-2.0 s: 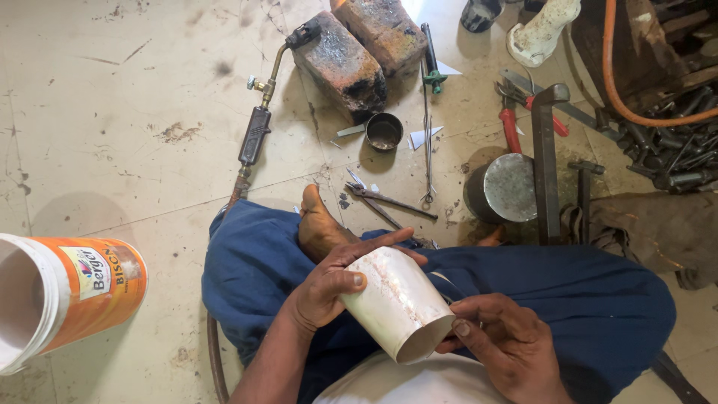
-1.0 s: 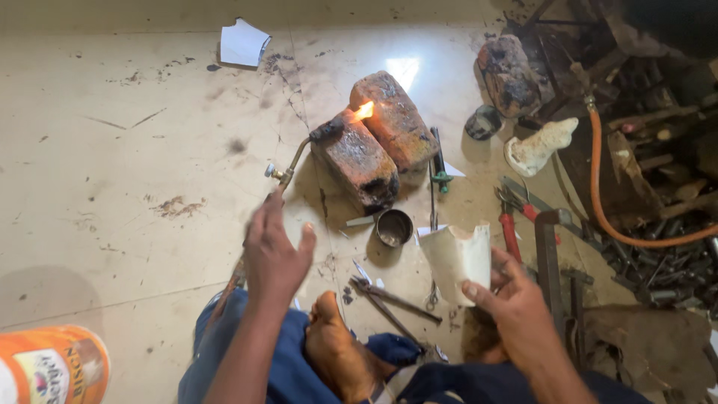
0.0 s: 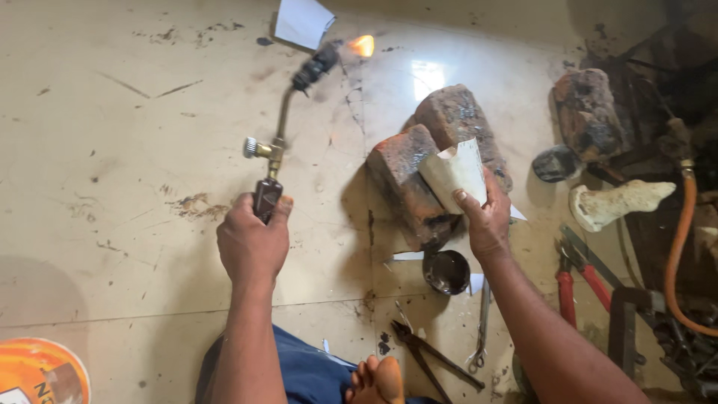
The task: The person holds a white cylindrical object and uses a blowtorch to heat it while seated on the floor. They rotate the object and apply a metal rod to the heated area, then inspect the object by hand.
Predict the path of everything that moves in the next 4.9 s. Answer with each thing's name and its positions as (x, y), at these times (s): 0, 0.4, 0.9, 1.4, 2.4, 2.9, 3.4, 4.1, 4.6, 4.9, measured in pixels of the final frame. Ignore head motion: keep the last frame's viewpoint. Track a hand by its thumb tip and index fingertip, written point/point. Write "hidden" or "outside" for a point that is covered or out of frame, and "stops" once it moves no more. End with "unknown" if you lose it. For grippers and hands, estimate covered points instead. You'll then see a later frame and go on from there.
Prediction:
white hollow cylinder: (454, 174) (424, 189) (511, 153) (498, 129) (432, 175) (438, 174) (439, 171) stops
gas blowtorch: (270, 180) (279, 182) (278, 194) (279, 193) (297, 199) (310, 192) (318, 193) (301, 188) (329, 184) (332, 185)
scorched brick with rounded end: (462, 126) (463, 142) (457, 143) (451, 144) (457, 141) stops
scorched brick with blackened end: (409, 186) (392, 186) (382, 195) stops
left hand: (290, 202)/(270, 217) (294, 201)/(275, 212) (290, 213)/(267, 221) (291, 212)/(269, 222) (322, 232)/(277, 208) (346, 225)/(289, 189) (357, 226)/(298, 190) (311, 214)/(287, 199) (337, 206)/(315, 192) (341, 207)/(318, 195)
right hand: (458, 193)/(463, 163) (424, 211)/(443, 172) (496, 166)/(522, 152) (483, 138)/(521, 122) (416, 198)/(462, 165) (423, 197)/(471, 167) (420, 197)/(473, 162) (485, 257)/(486, 253) (457, 232)/(487, 195) (437, 202)/(467, 159)

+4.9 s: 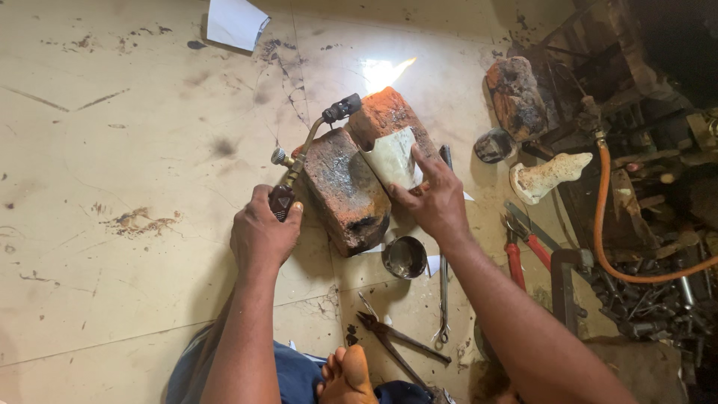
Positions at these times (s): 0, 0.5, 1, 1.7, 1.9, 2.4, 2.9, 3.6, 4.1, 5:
gas blowtorch: (285, 185) (282, 187) (282, 187) (282, 187) (282, 187) (266, 185) stops
scorched brick with rounded end: (399, 130) (401, 129) (398, 137) (407, 145) stops
steel tweezers: (443, 286) (443, 286) (443, 286) (443, 286) (443, 286) (443, 286) (443, 286) (472, 264) (444, 300) (456, 272)
long thin metal rod with looped end: (443, 270) (443, 270) (443, 270) (443, 270) (443, 270) (443, 270) (443, 270) (463, 243) (440, 276) (446, 259)
left hand: (298, 207)/(273, 197) (382, 207)/(382, 141) (399, 196)/(401, 143) (393, 198)/(396, 132) (386, 208)/(382, 123) (270, 226)/(208, 187) (275, 227)/(235, 196) (276, 227)/(245, 206) stops
right hand: (391, 192)/(414, 147) (384, 184)/(406, 140) (427, 186)/(436, 163) (417, 206)/(445, 177) (436, 244)/(449, 219) (436, 322)/(439, 313) (391, 342)/(390, 333) (471, 291)/(478, 277) (445, 312)/(448, 287) (450, 286)/(447, 289)

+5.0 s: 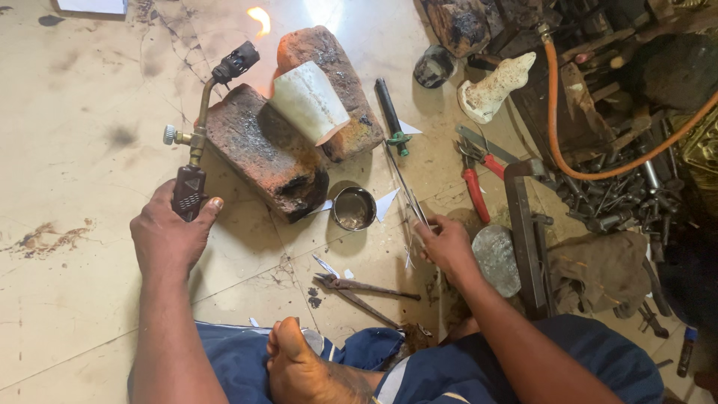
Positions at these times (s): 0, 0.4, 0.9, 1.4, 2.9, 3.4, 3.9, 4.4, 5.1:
gas blowtorch: (193, 166) (193, 167) (198, 167) (201, 165) (199, 163) (199, 163) (198, 164) (203, 163) (211, 164)
small round steel cup: (353, 209) (353, 209) (353, 209) (350, 233) (349, 238) stops
steel tweezers: (417, 210) (421, 199) (366, 202) (360, 243) (367, 236) (354, 247) (354, 248) (367, 244) (338, 102)
right hand: (420, 224)/(419, 227) (429, 218)/(427, 204) (386, 209)/(382, 213) (397, 243)/(388, 247) (392, 250)/(384, 244) (384, 261)/(378, 255) (384, 261)/(379, 253) (399, 257)/(393, 247) (375, 119)/(372, 108)

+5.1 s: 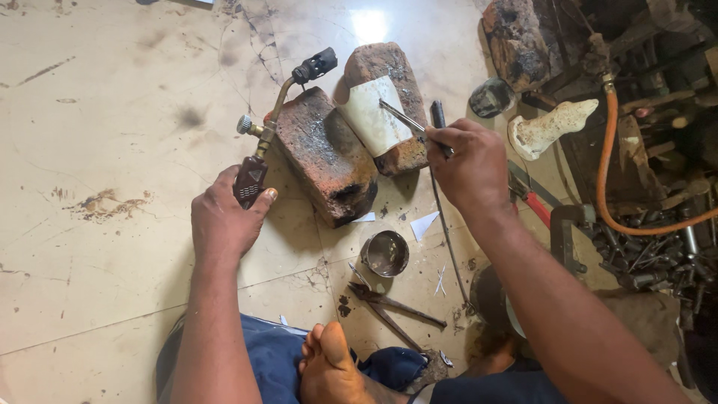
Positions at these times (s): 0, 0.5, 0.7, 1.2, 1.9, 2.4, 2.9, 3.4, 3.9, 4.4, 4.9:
steel tweezers: (406, 119) (404, 114) (399, 104) (407, 121) (396, 258) (438, 222) (414, 129) (412, 129) (414, 136) (420, 150) (435, 178)
right hand: (430, 141)/(429, 129) (426, 137)/(424, 127) (422, 128)/(421, 117) (429, 143)/(430, 134) (420, 281)/(412, 267) (457, 237)/(455, 229) (438, 151)/(439, 139) (434, 152)/(436, 139) (437, 163)/(437, 148) (441, 173)/(442, 158) (452, 199)/(452, 187)

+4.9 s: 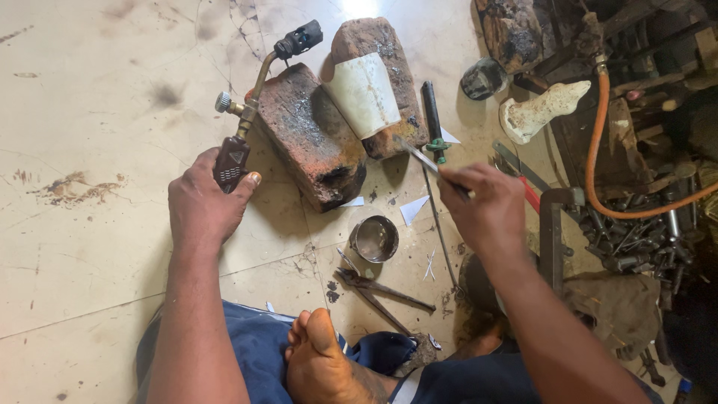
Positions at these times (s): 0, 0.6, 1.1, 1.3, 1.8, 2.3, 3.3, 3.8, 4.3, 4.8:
steel tweezers: (425, 162) (388, 253) (423, 145) (400, 109) (394, 95) (389, 78) (404, 117) (410, 140) (403, 109) (410, 95)
right hand: (443, 183)/(443, 170) (412, 272)/(404, 261) (441, 159)/(444, 157) (427, 135)/(427, 121) (419, 120)/(419, 107) (418, 104)/(415, 92) (426, 140)/(427, 131) (432, 162)/(434, 153) (427, 136)/(427, 125) (428, 121)/(432, 106)

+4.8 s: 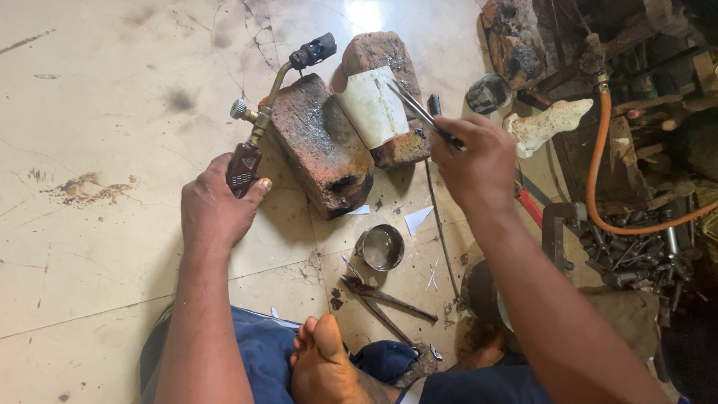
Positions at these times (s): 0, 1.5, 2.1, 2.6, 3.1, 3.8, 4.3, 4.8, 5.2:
gas blowtorch: (251, 144) (241, 142) (242, 142) (244, 142) (239, 142) (230, 144) (234, 144) (241, 146) (247, 147)
steel tweezers: (417, 108) (391, 243) (403, 247) (408, 256) (393, 267) (397, 269) (395, 269) (429, 230) (416, 121)
left hand: (268, 185)/(236, 167) (258, 187)/(229, 169) (259, 185)/(230, 167) (261, 185)/(229, 165) (257, 188)/(227, 166) (249, 192)/(218, 170) (253, 191)/(221, 172) (261, 189)/(228, 167) (265, 189)/(233, 172)
right hand: (435, 133)/(439, 119) (419, 254)/(411, 250) (426, 253)/(415, 251) (435, 262)/(425, 262) (425, 272)/(407, 267) (432, 282)/(425, 278) (423, 289)/(424, 289) (460, 248)/(450, 232) (446, 139)/(445, 129)

